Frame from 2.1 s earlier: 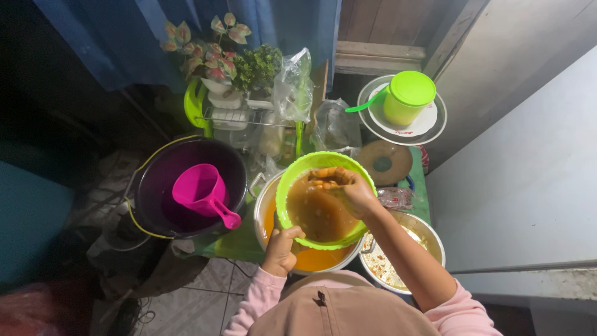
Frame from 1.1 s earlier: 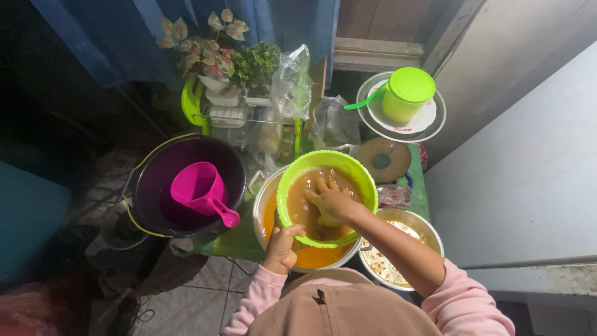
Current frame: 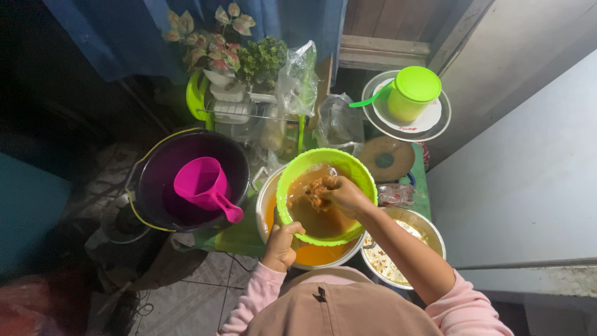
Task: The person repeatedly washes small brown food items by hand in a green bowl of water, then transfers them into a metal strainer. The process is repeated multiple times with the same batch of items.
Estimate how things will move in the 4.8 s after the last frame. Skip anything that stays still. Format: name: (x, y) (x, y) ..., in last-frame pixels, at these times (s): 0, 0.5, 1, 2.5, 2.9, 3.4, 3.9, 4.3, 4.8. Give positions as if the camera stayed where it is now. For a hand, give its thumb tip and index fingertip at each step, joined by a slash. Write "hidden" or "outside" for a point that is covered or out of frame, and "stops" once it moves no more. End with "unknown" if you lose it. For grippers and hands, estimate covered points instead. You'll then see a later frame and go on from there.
green plastic bowl: (326, 197) (326, 198) (324, 197) (335, 202) (344, 204) (355, 216) (359, 227) (360, 238) (333, 248)
clump of brown food pieces: (317, 194) (323, 188) hidden (332, 205) hidden hidden hidden hidden hidden
left hand: (301, 229)/(299, 212) (301, 229)/(301, 214) (299, 230)/(300, 213) (309, 232)/(308, 216) (316, 233)/(317, 214) (325, 238)/(329, 218) (324, 241)/(332, 220) (326, 254)/(334, 231) (311, 281)/(311, 265)
right hand: (317, 191)/(311, 189) (331, 193)/(319, 185) (333, 203)/(322, 194) (334, 202)/(330, 201) (351, 207)/(346, 202) (376, 205)/(374, 202) (393, 224)/(392, 222) (409, 234)/(408, 231) (395, 252)/(396, 252)

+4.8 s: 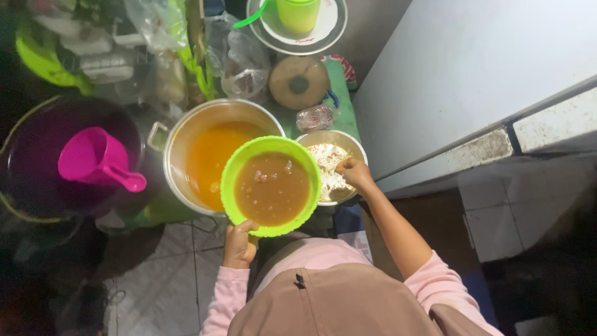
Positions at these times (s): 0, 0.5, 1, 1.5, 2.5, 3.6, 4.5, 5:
green plastic bowl: (271, 186) (255, 200) (247, 200) (247, 197) (256, 193) (255, 192) (257, 193) (259, 189)
round metal strainer pan: (329, 167) (329, 169) (323, 169) (324, 158) (314, 158) stops
left hand: (256, 224)/(254, 208) (246, 237)/(241, 222) (235, 238)/(231, 221) (232, 234)/(229, 216) (241, 229)/(242, 215) (241, 229)/(240, 214) (244, 228)/(244, 215) (246, 226)/(246, 212)
right hand: (337, 170)/(339, 169) (343, 165)/(341, 161) (353, 169)/(367, 155) (359, 165)/(367, 159) (244, 184)/(238, 178) (260, 167)/(255, 164) (330, 148)/(329, 143) (262, 182)/(259, 177)

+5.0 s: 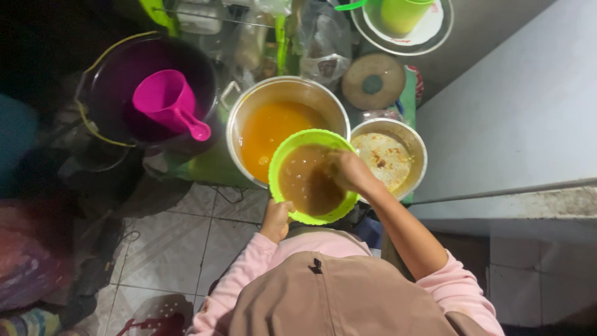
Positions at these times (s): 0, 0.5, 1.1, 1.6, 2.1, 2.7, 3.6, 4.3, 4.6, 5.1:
right hand: (326, 169)/(324, 164) (317, 190)/(304, 181) (330, 178)/(326, 178) (333, 194)/(323, 198) (308, 165)/(304, 150) (310, 185)/(293, 174) (311, 165)/(309, 167) (319, 172)/(314, 176) (318, 166)/(316, 162) (367, 143)/(361, 140)

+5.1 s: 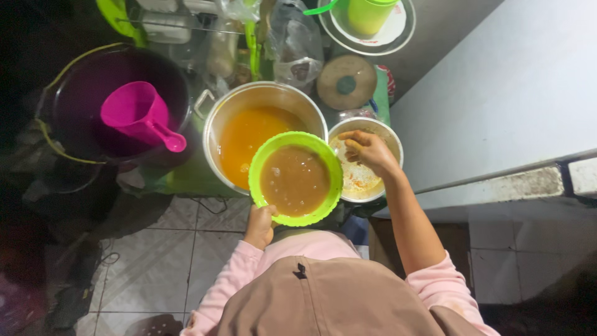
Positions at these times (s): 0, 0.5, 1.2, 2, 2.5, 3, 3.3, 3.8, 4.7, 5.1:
right hand: (349, 144)/(344, 142) (371, 150)/(376, 149) (297, 189)/(289, 174) (298, 203)/(288, 197) (295, 184)/(287, 186) (296, 188)/(295, 185) (306, 182)/(290, 176) (308, 183)/(304, 180) (313, 175)/(309, 171) (316, 180)/(310, 178)

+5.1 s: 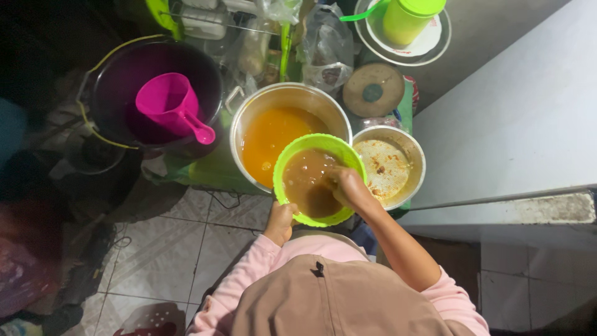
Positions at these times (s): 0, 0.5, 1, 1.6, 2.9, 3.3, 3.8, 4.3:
right hand: (333, 184)/(326, 181) (389, 162)/(389, 155) (397, 146)/(393, 137) (320, 193)/(308, 168) (311, 172)/(309, 181) (313, 188)/(312, 178) (321, 185)/(313, 183) (321, 183)/(314, 182)

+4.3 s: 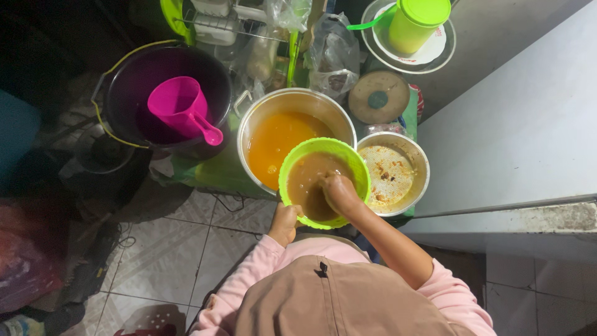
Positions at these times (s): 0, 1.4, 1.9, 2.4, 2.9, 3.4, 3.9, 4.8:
clump of brown food pieces: hidden hidden hidden hidden hidden (315, 193) (319, 184) (321, 179)
right hand: (327, 185)/(319, 184) (393, 156)/(394, 152) (348, 164)/(344, 158) (317, 203)/(304, 178) (321, 209)/(309, 194) (315, 196)/(313, 194) (314, 190)/(317, 181) (318, 199)/(309, 192)

